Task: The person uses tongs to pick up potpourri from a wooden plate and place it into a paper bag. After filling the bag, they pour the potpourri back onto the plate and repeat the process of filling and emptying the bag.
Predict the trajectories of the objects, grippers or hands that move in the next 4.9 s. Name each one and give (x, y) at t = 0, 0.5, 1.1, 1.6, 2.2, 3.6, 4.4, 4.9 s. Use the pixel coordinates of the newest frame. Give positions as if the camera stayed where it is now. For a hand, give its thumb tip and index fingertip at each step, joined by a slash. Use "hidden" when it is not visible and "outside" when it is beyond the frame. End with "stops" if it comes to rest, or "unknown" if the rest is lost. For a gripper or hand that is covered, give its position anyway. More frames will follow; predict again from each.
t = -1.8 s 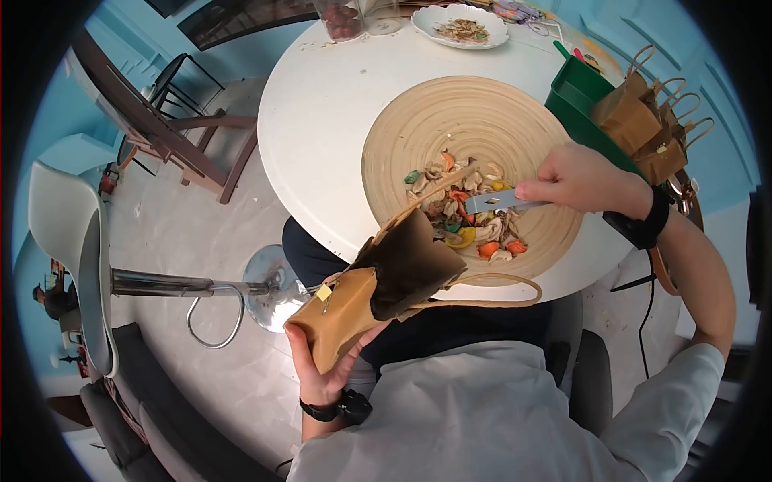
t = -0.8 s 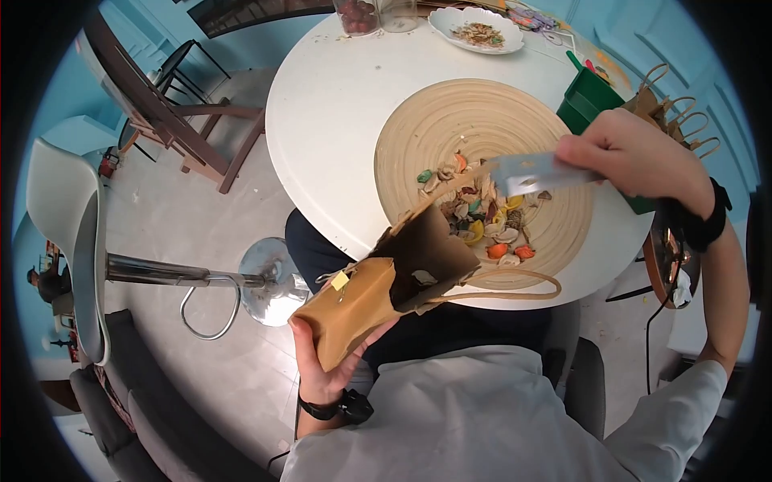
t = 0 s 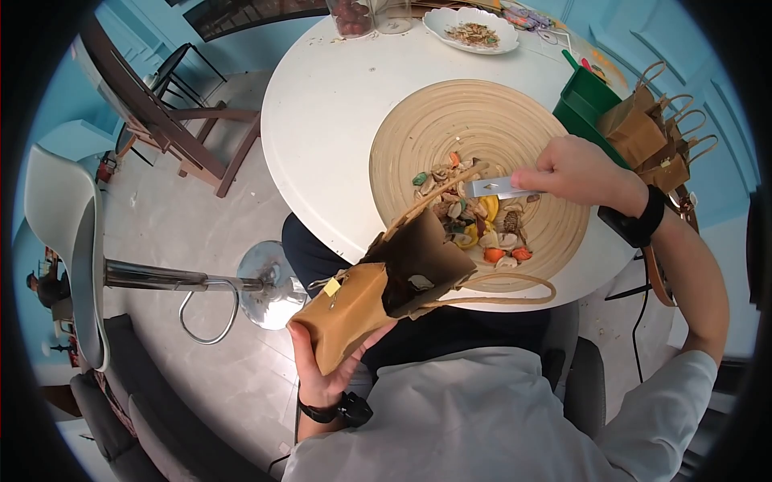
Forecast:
brown paper bag with yellow tag: (379, 286) (378, 285) (377, 284) (376, 284) (379, 284) (357, 300) (385, 318) (391, 321)
metal tongs: (507, 187) (528, 168) (579, 174) (494, 191) (522, 185) (615, 233) (548, 249) (533, 228)
right hand: (518, 180)/(568, 191) (536, 162)/(587, 187) (581, 159)/(632, 186) (503, 181)/(558, 198) (533, 179)/(584, 197) (633, 231)/(603, 221) (563, 273)/(572, 233) (551, 249)/(563, 220)

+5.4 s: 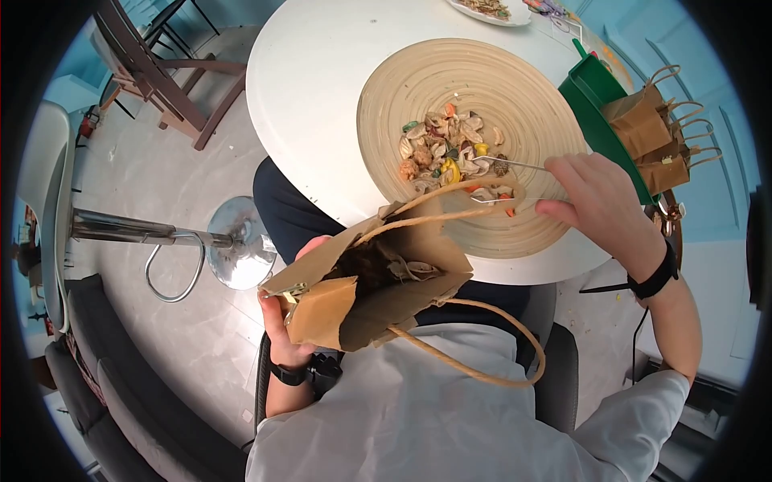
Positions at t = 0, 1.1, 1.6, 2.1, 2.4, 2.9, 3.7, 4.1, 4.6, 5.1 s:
brown paper bag with yellow tag: (365, 277) (362, 270) (361, 271) (361, 270) (361, 270) (358, 262) (365, 262) stops
metal tongs: (521, 183) (531, 162) (529, 241) (537, 159) (534, 161) (543, 143) (573, 162) (561, 162) (513, 166) (534, 141)
right hand: (544, 208)/(559, 175) (548, 187)/(569, 177) (553, 262)/(568, 224) (549, 174)/(566, 157) (544, 179)/(565, 163) (562, 161)/(582, 152) (595, 173)/(606, 166) (567, 147)/(603, 178) (517, 157)/(566, 184) (544, 132)/(584, 170)

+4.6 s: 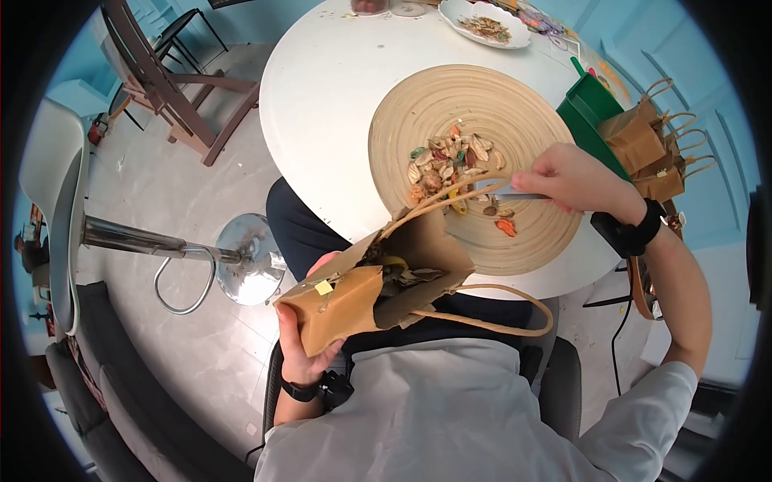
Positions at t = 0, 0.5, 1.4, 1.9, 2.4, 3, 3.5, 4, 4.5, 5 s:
brown paper bag with yellow tag: (374, 282) (374, 281) (365, 274) (360, 269) (362, 271) stops
metal tongs: (511, 189) (531, 165) (548, 135) (474, 147) (500, 151) (491, 185) (520, 166) (480, 173) (500, 159) (479, 213)
right hand: (515, 180)/(562, 204) (539, 157)/(577, 190) (549, 119)/(591, 151) (480, 135)/(530, 146) (504, 145)/(550, 162) (509, 166)/(567, 174) (519, 148)/(573, 172) (483, 162)/(539, 180) (505, 151)/(555, 174) (490, 200)/(563, 195)

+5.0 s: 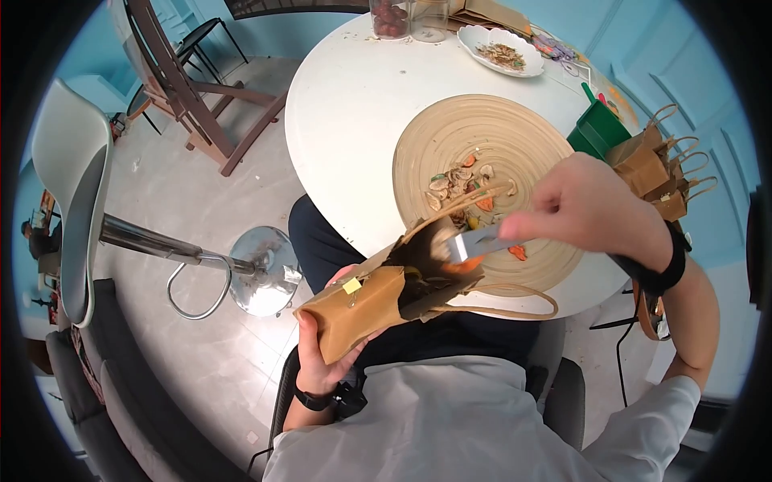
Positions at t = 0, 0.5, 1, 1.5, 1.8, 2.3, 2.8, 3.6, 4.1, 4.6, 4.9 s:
metal tongs: (495, 239) (560, 164) (476, 173) (501, 174) (508, 207) (533, 163) (491, 190) (538, 174) (502, 192) (573, 180) (539, 178)
right hand: (505, 227)/(571, 222) (555, 148)/(606, 182) (478, 165)/(537, 174) (504, 168)/(557, 185) (514, 199)/(580, 207) (539, 167)/(592, 184) (504, 206)/(528, 190) (551, 188)/(574, 178) (520, 203)/(541, 193) (582, 163)/(622, 193) (543, 168)/(592, 189)

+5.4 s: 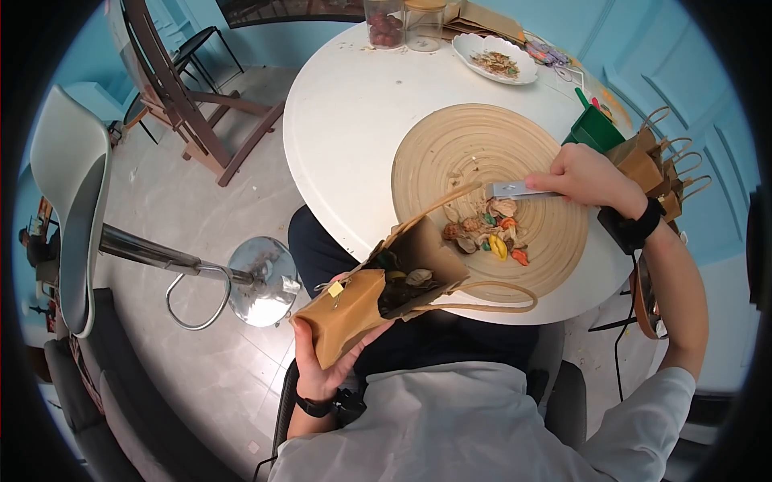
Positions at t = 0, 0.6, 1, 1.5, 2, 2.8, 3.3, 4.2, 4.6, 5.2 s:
metal tongs: (523, 189) (538, 196) (545, 200) (526, 203) (500, 232) (562, 200) (500, 214) (486, 223) (519, 212) (523, 226)
right hand: (530, 181)/(573, 198) (545, 184)/(596, 216) (550, 187)/(597, 216) (531, 195)/(574, 216) (515, 216)/(569, 228) (568, 190)/(612, 207) (508, 212)/(562, 211) (507, 217)/(566, 227) (535, 232)/(562, 216) (550, 245)/(566, 230)

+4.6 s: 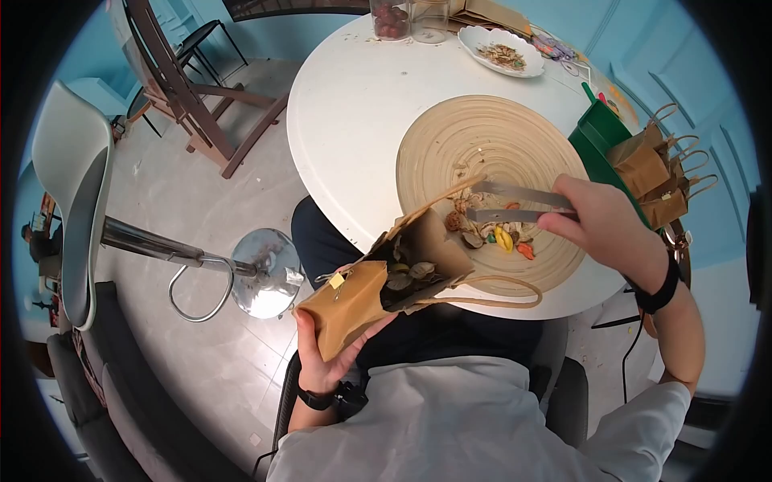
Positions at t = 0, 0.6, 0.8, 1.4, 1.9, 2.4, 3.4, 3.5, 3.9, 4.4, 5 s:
brown paper bag with yellow tag: (382, 281) (382, 280) (382, 281) (382, 282) (382, 283) (380, 282) (382, 282) (382, 282) (383, 280) (362, 295) (340, 305)
metal tongs: (525, 205) (529, 218) (527, 205) (531, 211) (516, 185) (509, 187) (523, 192) (525, 191) (523, 229) (556, 199) (570, 196)
right hand: (541, 226)/(569, 210) (556, 238)/(573, 224) (549, 238)/(568, 226) (551, 239)/(569, 223) (536, 203)/(554, 179) (530, 202)/(547, 184) (547, 206)/(566, 192) (547, 206)/(563, 192) (558, 233)/(567, 223) (580, 223)/(586, 218) (592, 220)/(600, 209)

